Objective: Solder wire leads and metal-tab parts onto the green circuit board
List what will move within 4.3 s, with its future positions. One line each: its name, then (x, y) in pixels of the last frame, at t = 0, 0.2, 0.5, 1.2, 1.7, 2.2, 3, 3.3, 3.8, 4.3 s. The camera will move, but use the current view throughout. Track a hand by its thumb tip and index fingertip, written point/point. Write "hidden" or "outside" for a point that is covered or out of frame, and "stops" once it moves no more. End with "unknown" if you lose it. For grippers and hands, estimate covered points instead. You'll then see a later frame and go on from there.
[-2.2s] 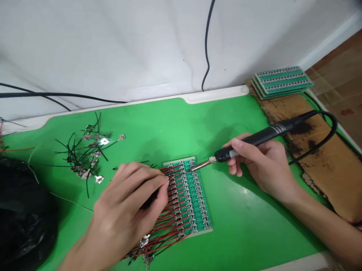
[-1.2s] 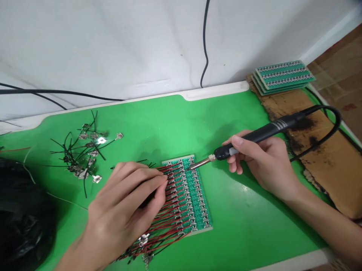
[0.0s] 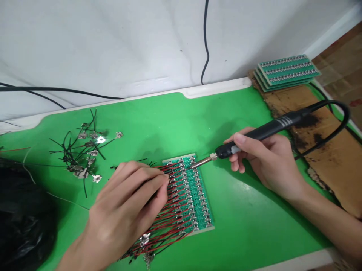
black soldering iron: (256, 135) (256, 135) (255, 135) (275, 127) (288, 148) (271, 166) (274, 161) (274, 162) (272, 156) (266, 155)
black wire lead with metal tab: hidden hidden hidden hidden hidden hidden (75, 171) (70, 175) (148, 196) hidden
left hand: (165, 182)/(172, 184) (165, 183)/(172, 183) (166, 182)/(174, 182) (159, 186)/(167, 184) (52, 154)/(71, 152) (97, 183)/(100, 184) (61, 190)/(65, 172) (69, 180)/(77, 176) (162, 188)/(168, 195) (164, 186)/(172, 191)
right hand: (228, 136)/(226, 146) (228, 135)/(226, 147) (230, 136)/(228, 147) (252, 126)/(242, 134) (258, 147)/(255, 156) (253, 165)/(246, 170) (252, 160)/(246, 166) (253, 161)/(246, 166) (249, 154)/(240, 161) (242, 154)/(236, 160)

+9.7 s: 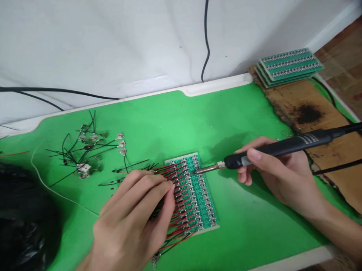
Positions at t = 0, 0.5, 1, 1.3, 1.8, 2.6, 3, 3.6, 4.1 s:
black soldering iron: (265, 151) (268, 152) (320, 163) (301, 179) (306, 171) (292, 174) (290, 176) stops
black wire lead with metal tab: (124, 159) (124, 159) (124, 159) (124, 159) (124, 159) (124, 159) (125, 165) (101, 160) (98, 172)
left hand: (169, 189)/(174, 191) (170, 188)/(176, 192) (166, 190)/(172, 191) (53, 169)/(65, 173) (105, 171)/(114, 169) (103, 181)/(114, 173) (113, 190)/(119, 190) (82, 174)/(87, 169) (64, 191)/(73, 149)
right hand: (244, 153)/(239, 158) (246, 152)/(240, 159) (293, 156)/(281, 161) (267, 171)/(258, 177) (274, 160)/(278, 171) (255, 176)/(260, 180) (253, 168)/(256, 180) (259, 167)/(256, 177) (260, 168)/(256, 176)

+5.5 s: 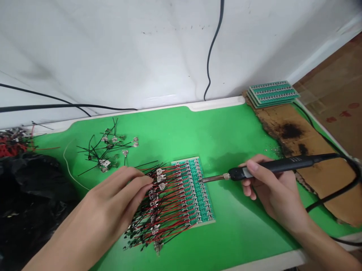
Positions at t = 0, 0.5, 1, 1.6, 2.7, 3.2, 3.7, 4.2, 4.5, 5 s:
black soldering iron: (263, 168) (263, 168) (260, 168) (257, 167) (259, 168) (283, 179) (314, 202) (347, 225) (274, 202) (272, 190)
left hand: (144, 190)/(155, 186) (143, 191)/(151, 189) (151, 187)/(155, 184) (175, 191)/(182, 187) (174, 191)/(180, 187) (173, 191)/(178, 187) (174, 188)/(180, 187) (177, 186)/(182, 188) (172, 182)/(177, 185) (172, 184)/(177, 185)
right hand: (244, 160)/(242, 173) (243, 161)/(239, 171) (240, 162)/(237, 171) (238, 161)/(237, 170) (239, 162)/(236, 171) (259, 170)/(259, 176) unknown

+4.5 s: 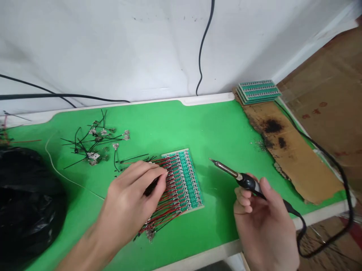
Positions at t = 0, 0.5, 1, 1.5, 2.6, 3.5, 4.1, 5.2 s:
black soldering iron: (255, 187) (253, 176) (249, 168) (244, 170) stops
left hand: (164, 173)/(168, 175) (163, 175)/(168, 176) (162, 179)/(168, 174) (164, 181)/(169, 178) (164, 187)/(170, 179) (163, 185)/(170, 179) stops
right hand: (259, 176)/(252, 180) (250, 165)/(239, 165) (235, 162)/(227, 163) (231, 168)/(223, 165) (228, 166)/(222, 164) (227, 164)/(222, 165) stops

